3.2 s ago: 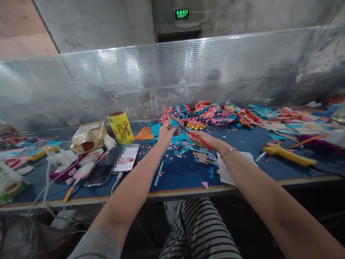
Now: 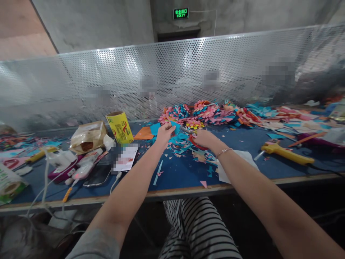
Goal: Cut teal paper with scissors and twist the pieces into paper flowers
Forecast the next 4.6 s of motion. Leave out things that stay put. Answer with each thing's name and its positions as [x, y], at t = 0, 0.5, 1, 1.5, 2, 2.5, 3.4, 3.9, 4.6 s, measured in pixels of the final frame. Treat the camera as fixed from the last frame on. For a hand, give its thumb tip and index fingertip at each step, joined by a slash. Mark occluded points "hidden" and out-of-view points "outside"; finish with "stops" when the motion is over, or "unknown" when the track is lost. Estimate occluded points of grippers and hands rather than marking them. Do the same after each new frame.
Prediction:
teal paper piece: [175, 128] [176, 128] [178, 129] [180, 130] [180, 131] [182, 133] stops
left hand: [178, 126]/[174, 128] [178, 126]/[172, 129] [182, 127]/[174, 131] [183, 129]/[176, 132] [184, 132]/[178, 134] [183, 130]/[180, 134] [182, 134]/[181, 132] stops
right hand: [190, 138]/[196, 138] [194, 143]/[197, 144] [183, 133]/[186, 136] [182, 134]/[190, 138] [183, 133]/[188, 137] [180, 134]/[185, 137] [183, 133]/[186, 133] [184, 134]/[184, 132] [187, 134]/[184, 131]

